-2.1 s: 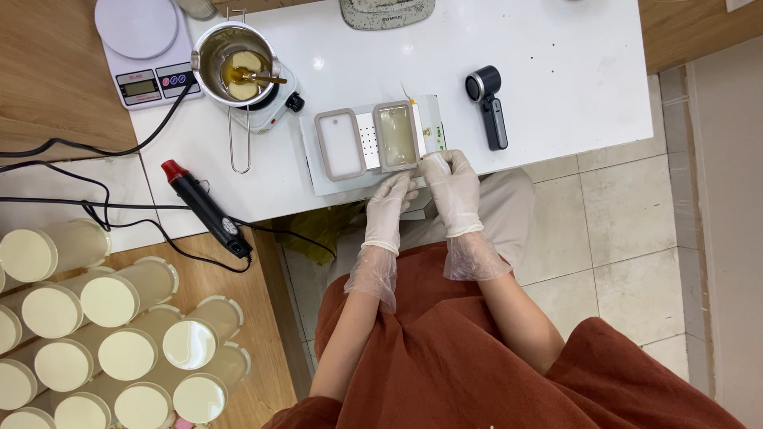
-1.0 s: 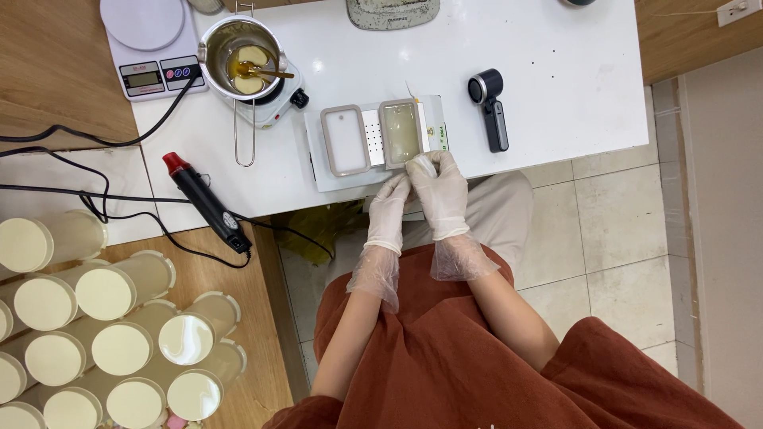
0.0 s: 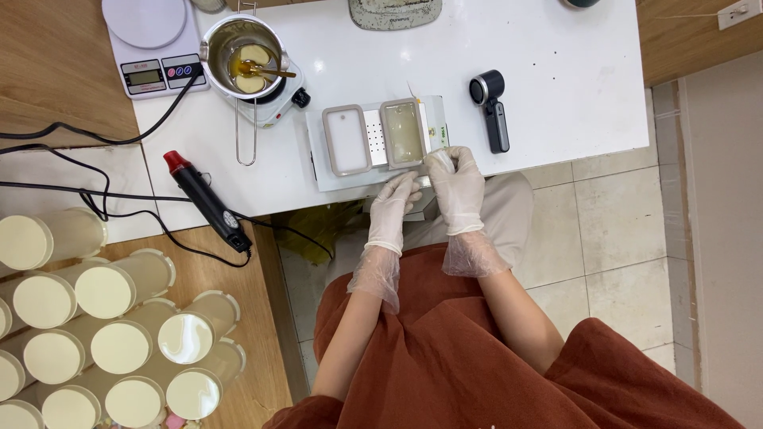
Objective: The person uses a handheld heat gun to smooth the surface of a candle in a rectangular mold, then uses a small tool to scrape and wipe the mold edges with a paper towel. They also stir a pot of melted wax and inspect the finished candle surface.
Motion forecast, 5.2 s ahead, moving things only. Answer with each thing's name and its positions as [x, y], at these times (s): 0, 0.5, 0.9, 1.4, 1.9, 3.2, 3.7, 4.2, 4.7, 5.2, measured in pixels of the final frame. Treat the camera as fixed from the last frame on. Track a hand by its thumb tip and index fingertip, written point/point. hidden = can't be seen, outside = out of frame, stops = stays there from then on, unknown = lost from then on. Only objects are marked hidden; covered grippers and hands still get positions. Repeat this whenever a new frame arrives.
small folded paper wipe: [440, 160] [443, 140] [447, 121] [476, 171] [426, 160] [331, 184] [266, 214] [291, 208] [350, 196] [372, 40]
left hand: [408, 180]/[415, 174] [407, 181]/[414, 175] [406, 182]/[412, 177] [405, 212]/[409, 210] [404, 250]/[390, 211] [316, 232]/[335, 234] [231, 273]/[251, 268] [254, 244]/[268, 236] [328, 214]/[334, 202] [287, 227]/[297, 217]
right hand: [429, 157]/[440, 157] [429, 143]/[439, 142] [432, 123]/[443, 122] [482, 162]/[479, 156] [426, 162]/[429, 150] [338, 205]/[345, 195] [268, 247]/[276, 237] [294, 236]/[299, 232] [355, 220]/[355, 217] [365, 60]/[372, 67]

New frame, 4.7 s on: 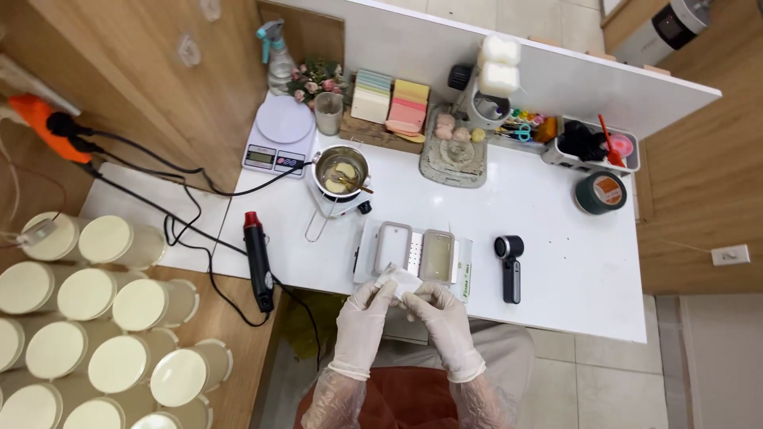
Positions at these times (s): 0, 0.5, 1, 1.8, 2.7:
small folded paper wipe: [399, 282] [449, 180] [443, 123] [444, 130] [444, 130]
left hand: [390, 286]/[395, 279] [347, 288]/[354, 284] [330, 275]/[339, 272] [350, 256]/[356, 254] outside
right hand: [409, 298]/[407, 296] [448, 190]/[450, 195] [439, 117]/[444, 122] [440, 147]/[443, 146] [431, 273]/[426, 266]

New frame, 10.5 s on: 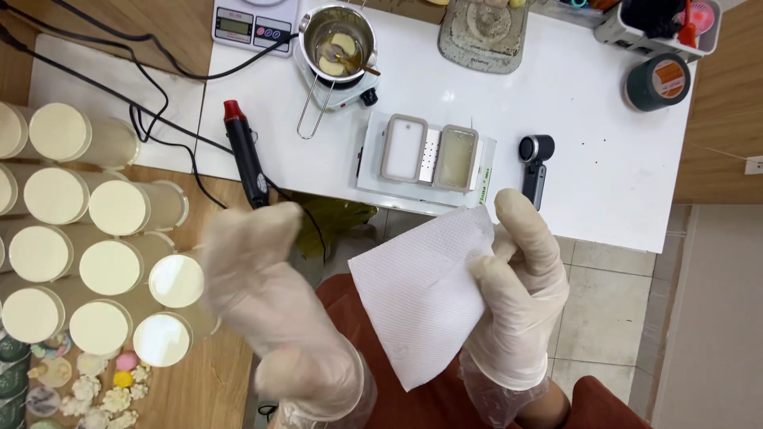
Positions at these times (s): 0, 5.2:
white paper towel sheet: [420, 292] [478, 292]
right hand: [474, 258]/[506, 198] [525, 236]/[499, 202]

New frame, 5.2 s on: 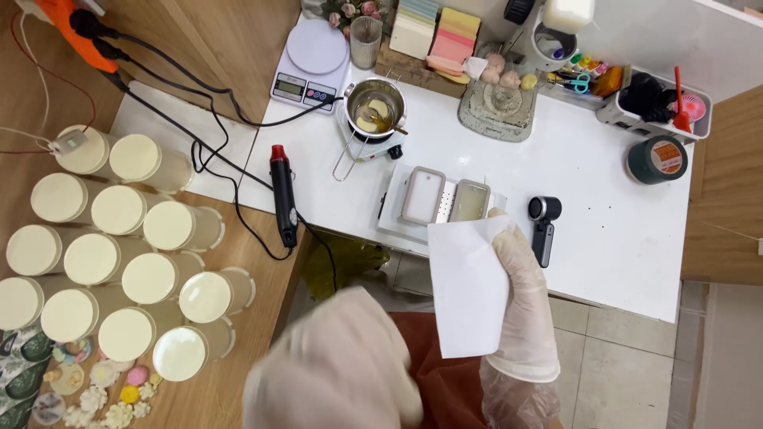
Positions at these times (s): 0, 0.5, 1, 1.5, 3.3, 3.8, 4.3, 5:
white paper towel sheet: [467, 286] [437, 267] [427, 258] [386, 257] outside hidden hidden hidden
right hand: [507, 234]/[489, 211] [475, 241]/[471, 219] [462, 242]/[466, 213] [415, 252]/[414, 229] outside [10, 276]/[32, 260] [402, 265]/[394, 263] [487, 259]/[477, 258]

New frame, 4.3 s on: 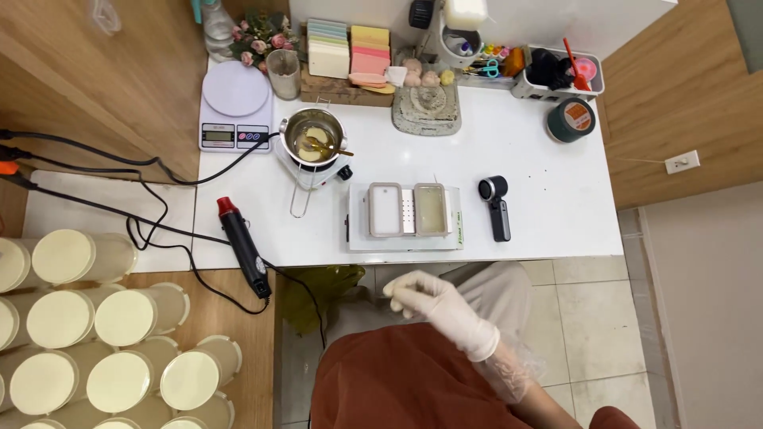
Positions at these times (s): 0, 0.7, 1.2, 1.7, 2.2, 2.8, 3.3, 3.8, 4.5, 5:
gold stirring spoon: [328, 148] [328, 148] [328, 148] [328, 148] [328, 148] [324, 165] [327, 170] [314, 173] stops
left hand: [134, 261]/[83, 229] [406, 260]/[391, 219] [415, 244]/[398, 203] [408, 235]/[386, 193] [377, 211]/[347, 177] [297, 201]/[316, 215] [305, 213]/[325, 229] unknown
right hand: [396, 294]/[389, 294] [468, 265]/[459, 267] [484, 220]/[474, 222] [508, 165]/[499, 168] [445, 183]/[450, 168] [333, 170]/[347, 146] [329, 149]/[335, 137] [396, 150]/[400, 146] [468, 253]/[456, 260] [469, 244]/[442, 246]

